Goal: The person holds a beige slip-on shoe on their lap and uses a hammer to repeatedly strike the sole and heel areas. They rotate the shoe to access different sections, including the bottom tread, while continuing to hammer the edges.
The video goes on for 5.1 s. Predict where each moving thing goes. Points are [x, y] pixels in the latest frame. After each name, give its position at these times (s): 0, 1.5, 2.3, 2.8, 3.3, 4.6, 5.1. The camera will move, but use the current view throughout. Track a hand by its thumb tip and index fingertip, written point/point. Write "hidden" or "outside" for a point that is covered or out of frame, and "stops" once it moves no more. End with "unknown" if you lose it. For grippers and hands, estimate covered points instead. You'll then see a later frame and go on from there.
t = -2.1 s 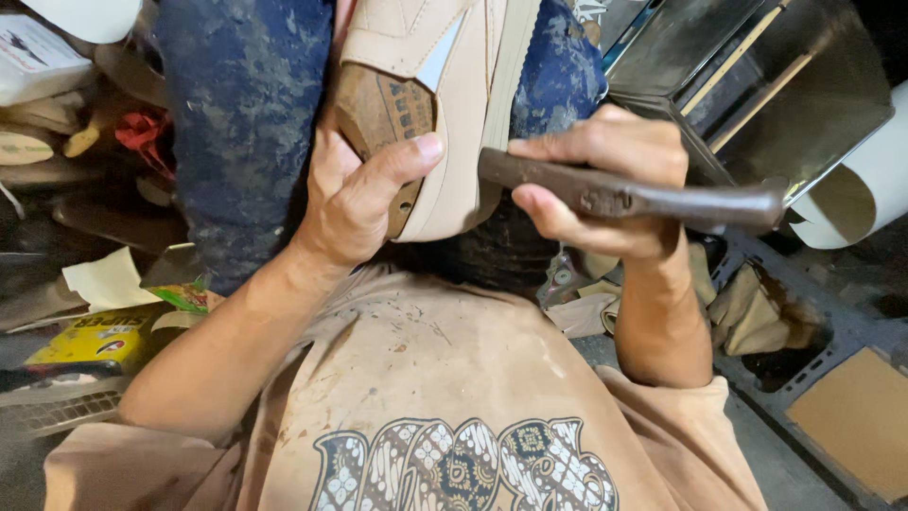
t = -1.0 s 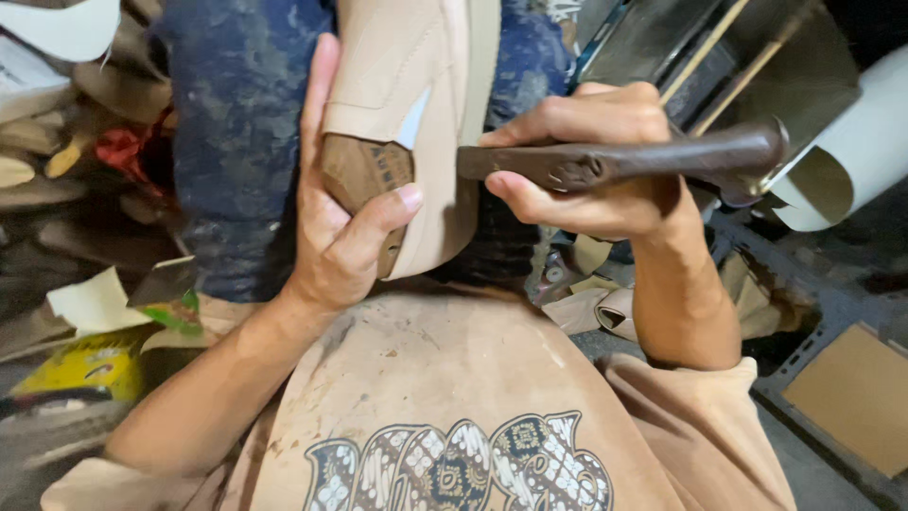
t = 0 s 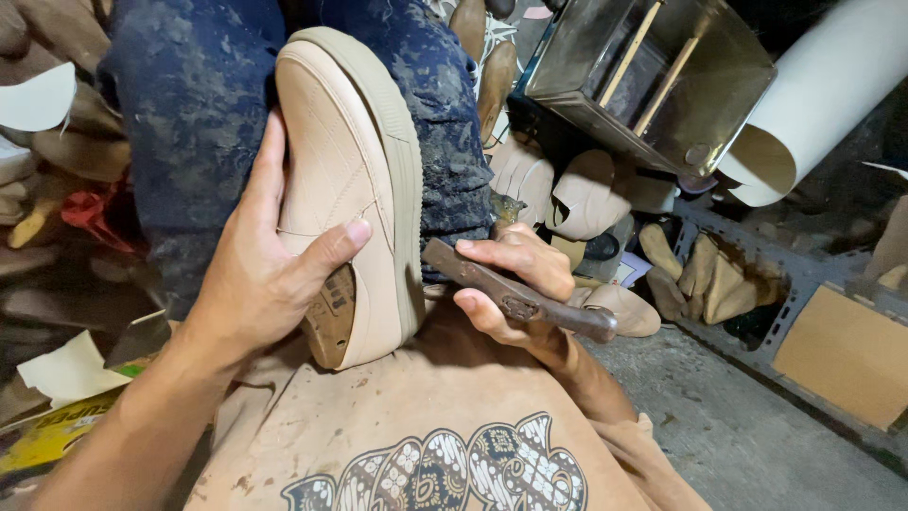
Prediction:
beige slip-on shoe on a wooden last: [350, 196] [349, 198] [350, 195] [348, 194] [341, 205] [321, 184] [326, 184]
cobbler's hammer: [519, 298] [498, 279] [509, 255] [513, 238] [533, 180] [489, 221] [498, 204]
left hand: [363, 234]/[276, 120] [362, 240]/[277, 127] [364, 245]/[278, 126] [360, 251]/[285, 118] [346, 254]/[293, 110] [327, 235]/[272, 107] [333, 242]/[276, 108]
right hand: [464, 298]/[469, 256] [433, 273]/[442, 230] [440, 249]/[445, 207] [444, 241]/[448, 191] [457, 207]/[447, 177] [413, 215]/[423, 171] [414, 198]/[423, 166]

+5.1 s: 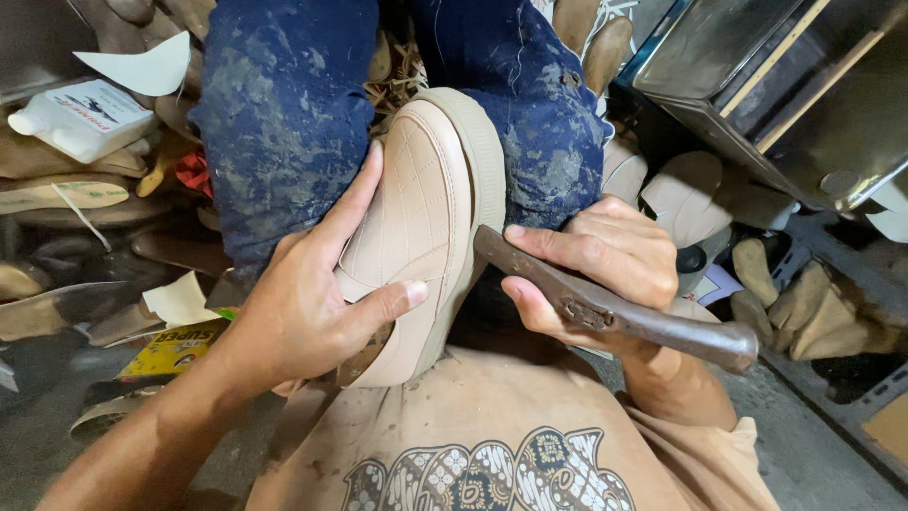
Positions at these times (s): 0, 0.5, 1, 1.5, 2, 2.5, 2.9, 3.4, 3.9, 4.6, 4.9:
beige slip-on shoe on a wooden last: [418, 238] [423, 245] [424, 239] [425, 245] [425, 242] [429, 243] [430, 249] [430, 250] [424, 272] [428, 267] [431, 269]
cobbler's hammer: [599, 305] [614, 296] [613, 292] [634, 246] [624, 271] [652, 221] [652, 235] [661, 181] [667, 325] [638, 350] [663, 327]
left hand: [419, 300]/[378, 155] [422, 302]/[384, 156] [423, 302]/[383, 155] [421, 302]/[386, 156] [419, 308]/[387, 158] [425, 308]/[390, 159] [426, 313]/[391, 161] [430, 318]/[394, 166] [383, 362]/[401, 231] [395, 355]/[407, 235] [399, 351]/[408, 244]
right hand: [508, 280]/[522, 246] [523, 288]/[533, 232] [524, 270]/[537, 223] [513, 249]/[512, 216] [537, 261]/[543, 210] [530, 229]/[528, 197] [547, 240]/[546, 187] [537, 213]/[531, 180] [602, 321]/[607, 258] [567, 315]/[583, 275] [569, 299]/[577, 262]

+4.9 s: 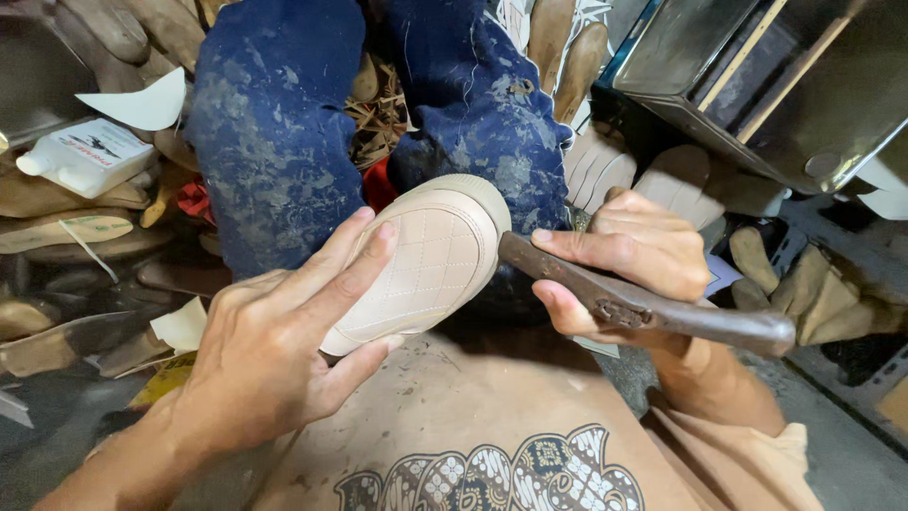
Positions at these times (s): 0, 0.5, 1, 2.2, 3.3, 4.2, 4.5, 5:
beige slip-on shoe on a wooden last: [411, 267] [411, 283] [394, 258] [404, 237] [372, 210] [409, 236] [414, 241] [402, 253]
cobbler's hammer: [631, 302] [733, 281] [643, 308] [624, 322] [648, 305] [650, 306] [676, 292] [694, 301]
left hand: [388, 349]/[386, 244] [382, 365]/[360, 243] [375, 332]/[336, 222] [380, 317]/[347, 196] [338, 288]/[313, 161] [389, 304]/[333, 205] [403, 307]/[337, 211] [406, 316]/[330, 222]
right hand: [541, 284]/[547, 247] [614, 324]/[583, 257] [570, 300]/[579, 247] [561, 296]/[578, 252] [581, 292]/[587, 237] [570, 288]/[585, 243] [580, 275]/[574, 234] [597, 304]/[599, 243]

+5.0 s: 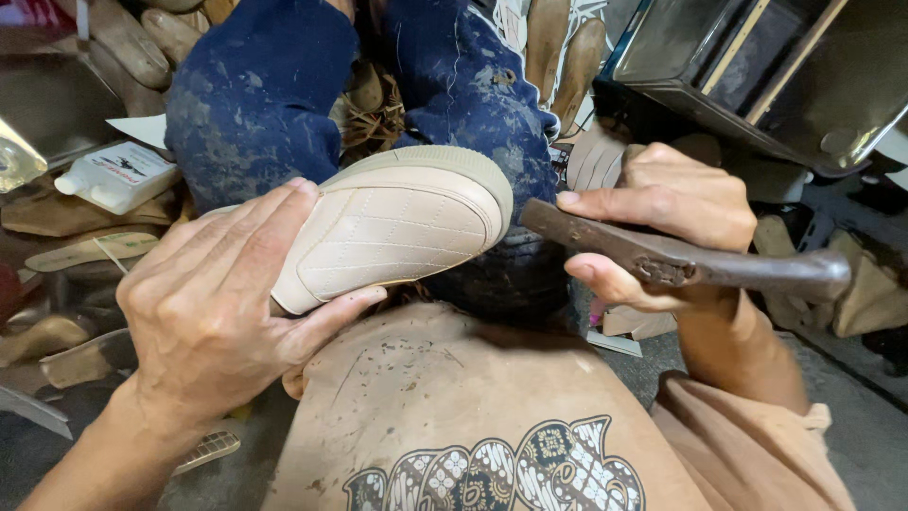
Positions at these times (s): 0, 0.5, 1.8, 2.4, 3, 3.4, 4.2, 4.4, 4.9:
beige slip-on shoe on a wooden last: [380, 230] [389, 226] [355, 208] [295, 186] [387, 140] [381, 136] [384, 147] [387, 146] [381, 158]
cobbler's hammer: [670, 260] [650, 262] [645, 284] [660, 261] [618, 327] [603, 320] [639, 287] [615, 302] [658, 260]
left hand: [387, 292]/[308, 201] [395, 289]/[319, 197] [395, 267]/[328, 171] [361, 331]/[163, 283] [434, 108]/[290, 80] [431, 108]/[268, 79] [439, 125]/[274, 94] [442, 127]/[266, 100] [435, 161]/[231, 115]
right hand: [573, 270]/[573, 210] [567, 263]/[569, 205] [580, 282]/[584, 232] [555, 263]/[556, 220] [556, 322]/[565, 262] [541, 311]/[556, 255] [579, 287]/[584, 229] [550, 298]/[559, 242] [563, 295]/[540, 241]

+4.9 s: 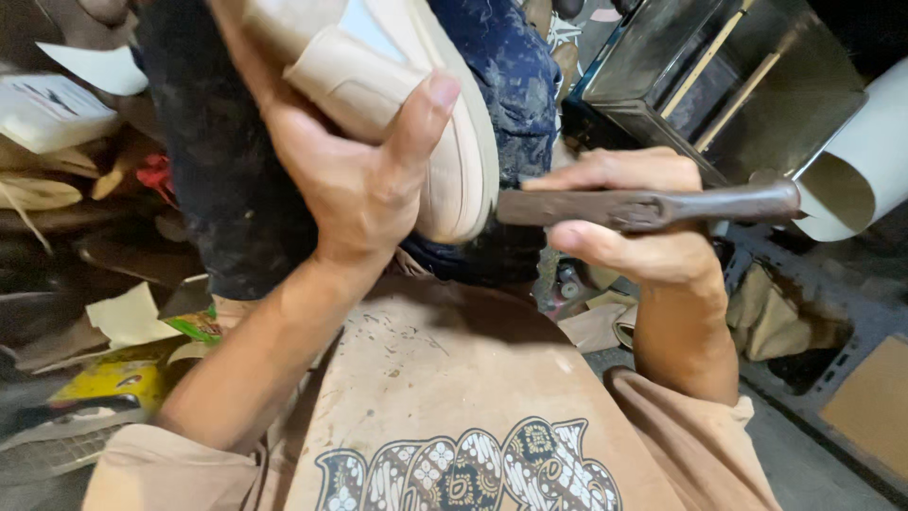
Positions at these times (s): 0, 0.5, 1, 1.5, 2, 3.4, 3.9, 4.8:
beige slip-on shoe on a wooden last: [390, 78] [377, 274] [394, 288] [347, 271] [351, 276] [357, 292] stops
cobbler's hammer: [645, 209] [610, 260] [614, 283] [602, 283] [593, 277] [588, 227] [650, 224] [579, 276]
left hand: [445, 91]/outside [394, 336]/[396, 186] [424, 349]/[453, 220] [408, 220]/[407, 201] [401, 250]/[394, 237] [422, 266]/[395, 240] [415, 256]/[399, 236] [416, 258]/[398, 235]
right hand: [554, 240]/[533, 191] [575, 250]/[567, 221] [579, 273]/[580, 241] [543, 281]/[557, 228] [538, 280]/[542, 237] [496, 230]/[497, 203] [568, 234]/[563, 193] [507, 267]/[515, 232]

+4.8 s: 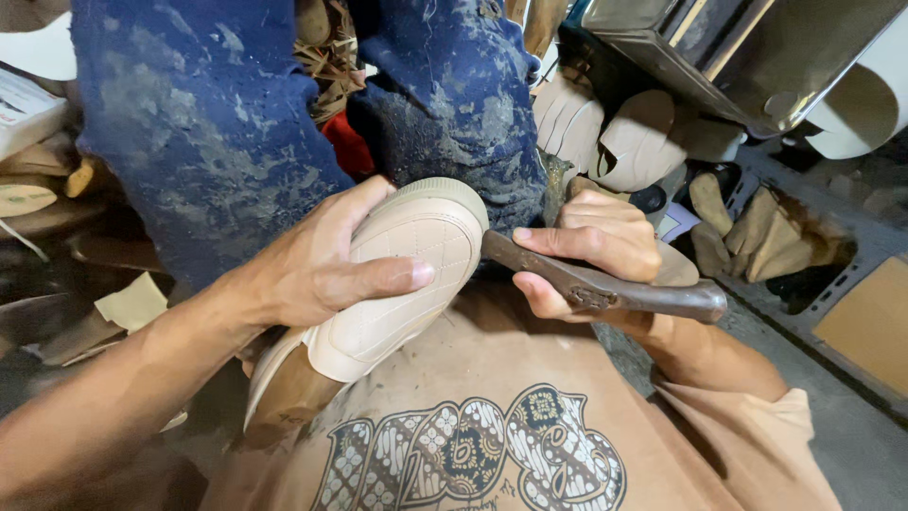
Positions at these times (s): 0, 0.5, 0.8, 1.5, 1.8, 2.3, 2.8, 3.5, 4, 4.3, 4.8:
beige slip-on shoe on a wooden last: [372, 312] [373, 310] [381, 309] [391, 278] [391, 270] [379, 268] [383, 234] [387, 224] [389, 218] [370, 157] [375, 165]
cobbler's hammer: [596, 290] [644, 194] [579, 213] [661, 152] [664, 77] [639, 136] [662, 173] [770, 33] [737, 160] [662, 175] [806, 74]
left hand: [425, 281]/[401, 246] [429, 277]/[411, 248] [403, 266]/[445, 190] [422, 395]/[314, 233] [404, 403]/[317, 229] [385, 411]/[310, 232] [379, 347]/[317, 202] [393, 353]/[330, 208] [390, 343]/[322, 205] [371, 265]/[349, 174] [401, 277]/[356, 188]
right hand: [520, 282]/[526, 243] [636, 239]/[556, 179] [582, 223]/[590, 244] [620, 202]/[607, 181] [595, 140]/[578, 133] [582, 179]/[561, 171] [616, 198]/[585, 245] [712, 122]/[606, 174] [703, 267]/[610, 248] [604, 204]/[561, 230] [754, 167]/[621, 156]

